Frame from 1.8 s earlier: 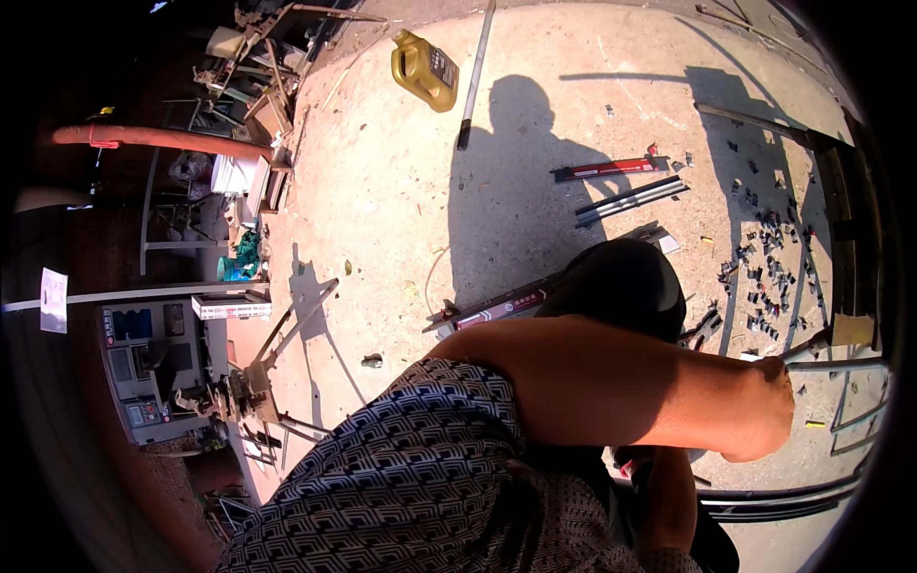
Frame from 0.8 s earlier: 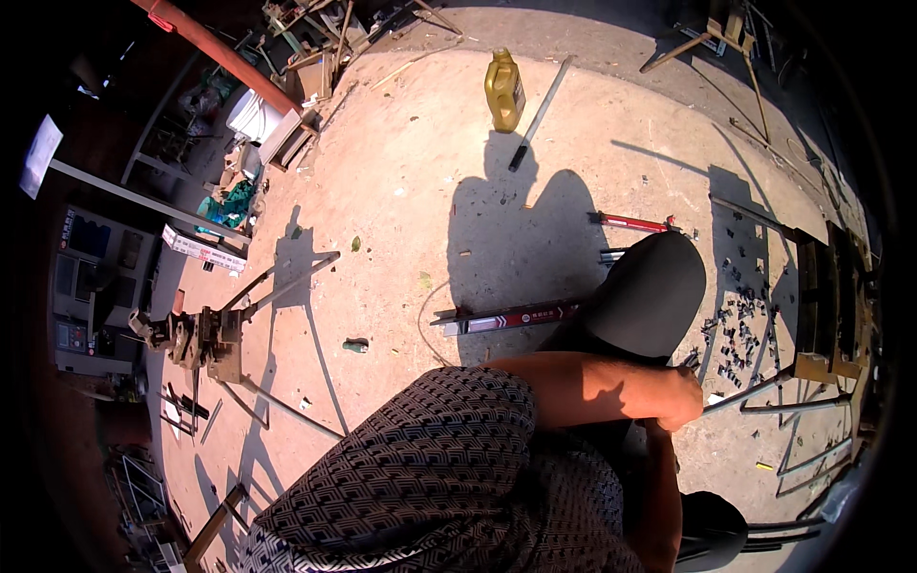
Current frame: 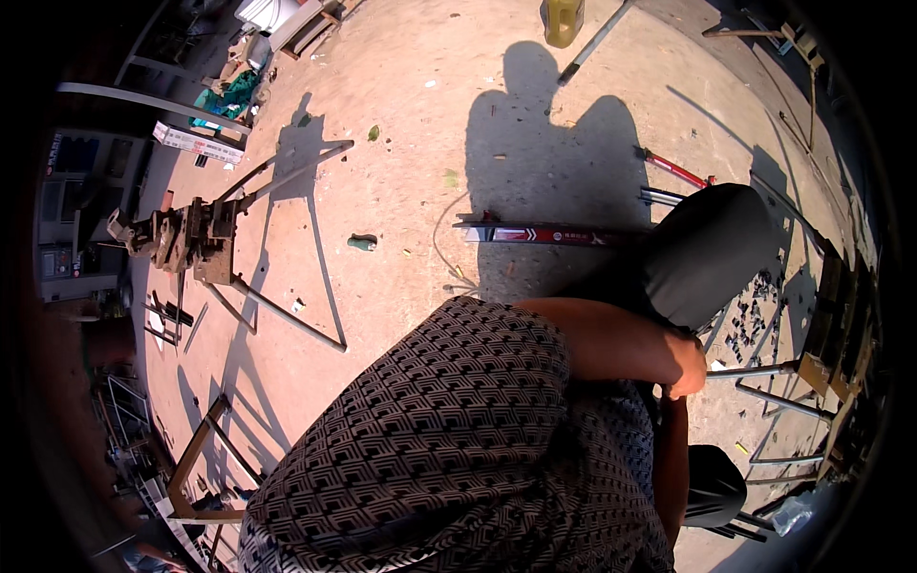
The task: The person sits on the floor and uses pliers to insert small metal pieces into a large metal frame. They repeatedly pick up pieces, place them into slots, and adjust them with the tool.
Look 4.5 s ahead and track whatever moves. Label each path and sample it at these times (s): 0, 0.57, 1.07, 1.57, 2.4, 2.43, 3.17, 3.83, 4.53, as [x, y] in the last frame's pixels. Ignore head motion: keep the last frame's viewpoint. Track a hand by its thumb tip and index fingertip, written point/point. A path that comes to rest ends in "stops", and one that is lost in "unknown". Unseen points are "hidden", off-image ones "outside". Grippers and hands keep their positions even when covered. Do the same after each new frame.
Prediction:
wooden-handled screwdriver: hidden [680, 336] [676, 340] [681, 336] [660, 338] [659, 338] [675, 341] [675, 347] [735, 311]
red-handled pliers: [689, 331] [689, 331] [689, 331] [689, 331] [689, 331] [689, 331] [689, 331] [677, 331] [740, 292]
left hand: [671, 379]/[675, 372] [657, 392]/[662, 373] [681, 382]/[689, 364] [679, 386]/[688, 371] [729, 375]/[735, 354] [732, 376]/[737, 354] [729, 384]/[737, 368] [770, 388]/[762, 383] [785, 301]/[780, 297]
right hand: [656, 352]/[668, 355] [648, 346]/[663, 352] [647, 341]/[660, 351] [658, 332]/[667, 344] [650, 344]/[652, 350] [650, 343]/[652, 348] [667, 346]/[664, 355] [667, 356]/[665, 363] [729, 316]/[725, 321]

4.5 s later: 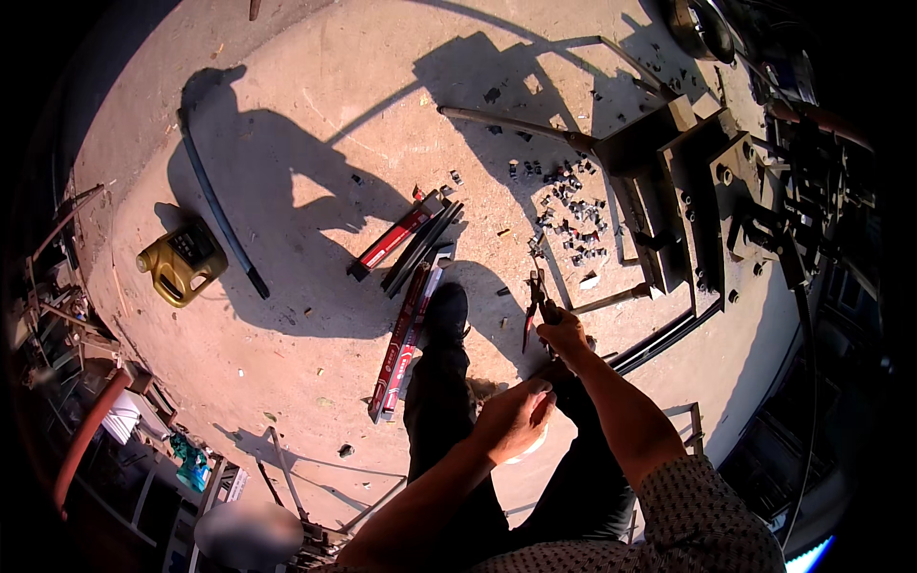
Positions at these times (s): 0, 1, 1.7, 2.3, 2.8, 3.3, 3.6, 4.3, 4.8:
wooden-handled screwdriver: [547, 304] [408, 112] outside [414, 189] [309, 285] [382, 287] [427, 171] [450, 129] [421, 117]
red-handled pliers: [534, 304] [288, 164] outside [378, 117] [302, 244] [385, 235] [428, 127] [458, 104] [428, 102]
left hand: [549, 400]/[545, 390] [241, 372]/[255, 372] [87, 113]/[101, 121] unknown
right hand: [541, 327]/[544, 325] [321, 181]/[340, 194] outside [301, 139]/[304, 160] [246, 242]/[247, 256] [338, 221]/[334, 237] [402, 106]/[384, 119] [434, 73]/[436, 81] [408, 74]/[404, 81]

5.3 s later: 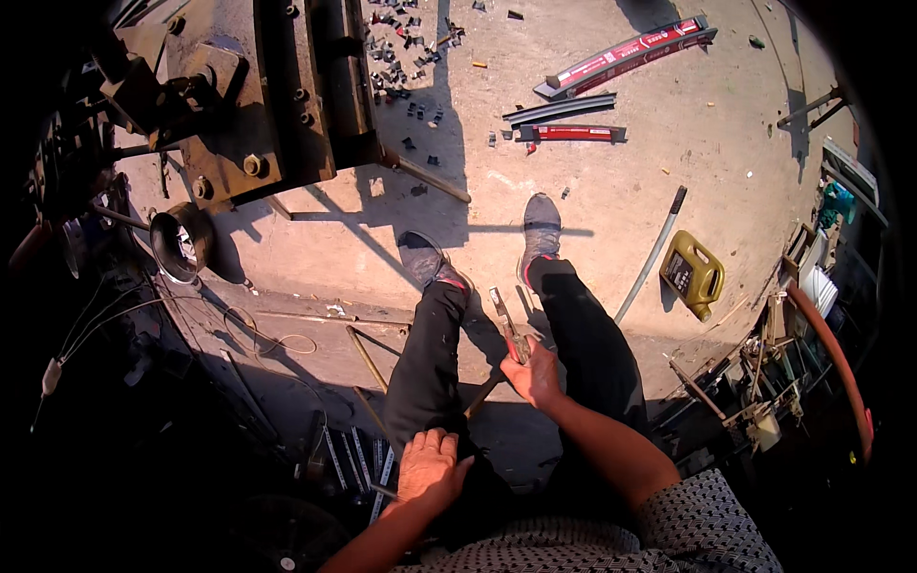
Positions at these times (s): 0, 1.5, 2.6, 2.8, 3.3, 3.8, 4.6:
wooden-handled screwdriver: [521, 344] [455, 148] [402, 123] [401, 126] [394, 125] [386, 124] [381, 126]
red-handled pliers: [506, 325] [457, 128] [447, 124] stops
left hand: [473, 461]/[459, 438] [429, 228]/[412, 223] [420, 225]/[404, 222] [423, 223]/[405, 222] [422, 225]/[405, 219] [414, 165]/[398, 168] [392, 152]/[404, 170]
right hand: [508, 355]/[518, 351] [463, 158]/[468, 147] [407, 130]/[412, 121] [405, 134]/[410, 125] [396, 132]/[404, 128] [386, 134]/[395, 126] [384, 134]/[396, 124]

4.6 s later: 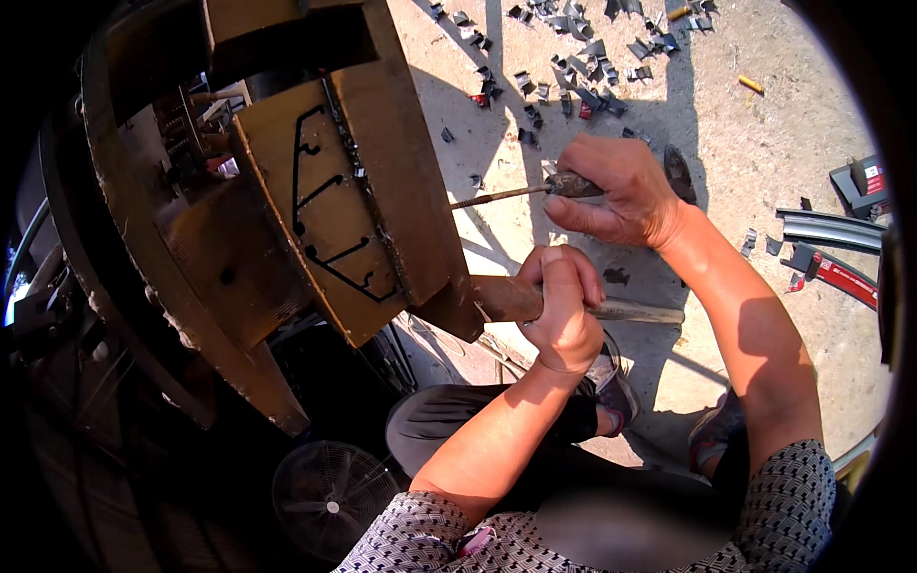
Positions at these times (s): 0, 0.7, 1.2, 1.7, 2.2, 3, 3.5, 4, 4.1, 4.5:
wooden-handled screwdriver: [549, 186] [504, 172] [476, 153] [481, 173] [483, 171] [490, 173] [484, 168] [413, 143] [422, 138] [477, 134]
left hand: [557, 252]/[570, 294] [561, 256]/[574, 294] [561, 252]/[575, 292] [561, 255]/[576, 293] [562, 257]/[580, 290] [563, 257]/[581, 290] [564, 252]/[578, 288] [526, 252]/[541, 279] [525, 250]/[545, 275] [556, 273]/[562, 277]
right hand: [548, 211]/[582, 181] [498, 189]/[531, 159] [476, 162]/[499, 132] [458, 171]/[493, 156] [442, 171]/[480, 174] [450, 178]/[483, 176] [459, 181]/[489, 172] [455, 178]/[473, 178] [461, 168]/[481, 170] [479, 150]/[503, 148]

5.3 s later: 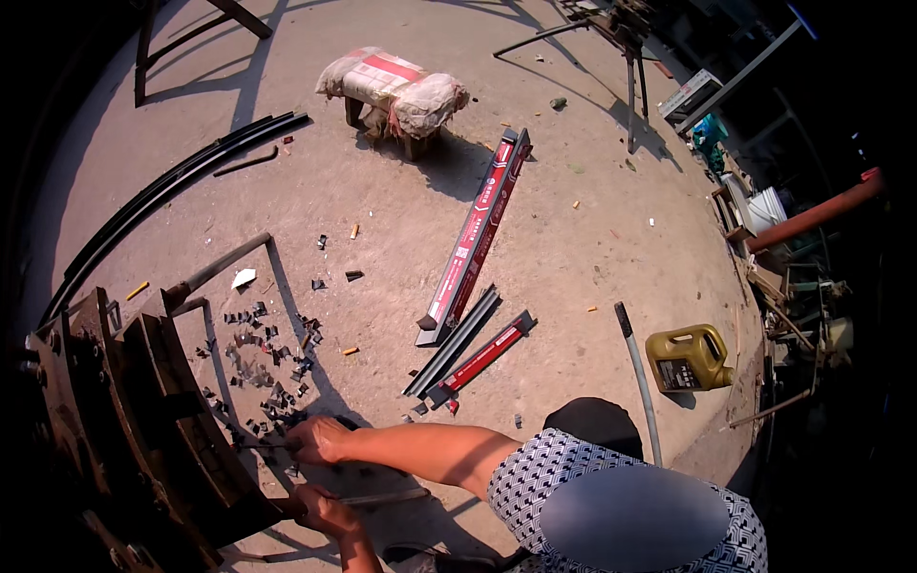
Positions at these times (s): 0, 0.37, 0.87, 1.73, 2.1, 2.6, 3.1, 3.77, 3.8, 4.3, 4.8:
wooden-handled screwdriver: [279, 446] [294, 439] [330, 417] [272, 429] [259, 441] [254, 457] [246, 475] [227, 472] [227, 469] [213, 442] [225, 451]
left hand: [302, 485]/[318, 495] [300, 492]/[314, 491] [310, 482]/[319, 482] [308, 482]/[325, 492] [303, 490]/[325, 501] [304, 495]/[322, 506] [300, 496]/[320, 510] [307, 497]/[329, 511] stops
right hand: [296, 456]/[295, 447] [305, 452]/[307, 442] [333, 433]/[344, 416] [286, 441]/[292, 432] [261, 452]/[275, 447] [264, 466]/[271, 457] [256, 478]/[261, 469] [227, 480]/[232, 463] [227, 479]/[232, 462] [211, 441]/[208, 431] [194, 410]/[184, 395]

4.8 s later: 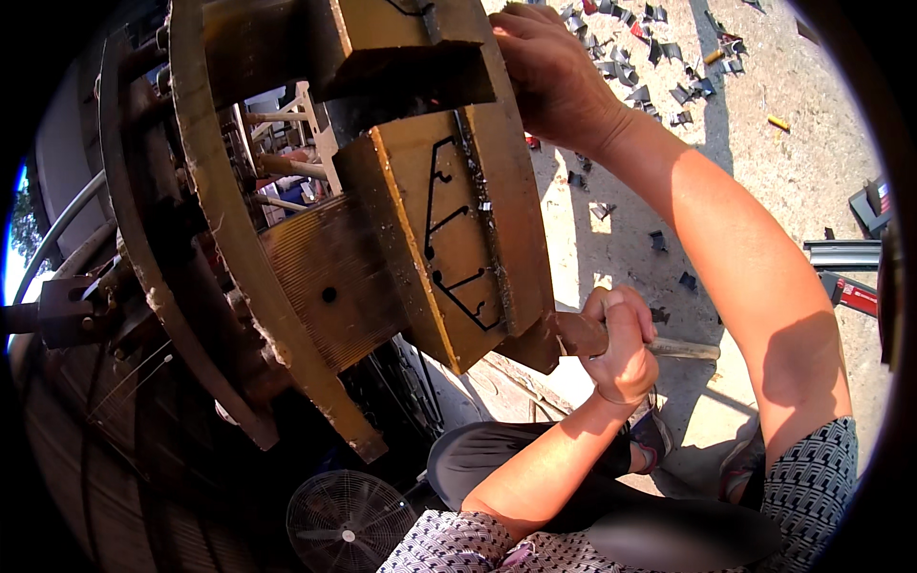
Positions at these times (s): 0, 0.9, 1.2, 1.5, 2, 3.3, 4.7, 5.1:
wooden-handled screwdriver: [518, 163] [545, 201] [575, 189] [576, 175] [543, 148] hidden [561, 209] hidden
right hand: [481, 86]/[465, 58] [522, 198]/[544, 192] [561, 173]/[587, 175] [563, 167]/[578, 161] [533, 134]/[566, 123] [519, 240]/[509, 225] [533, 217]/[547, 210] [533, 259]/[557, 267]

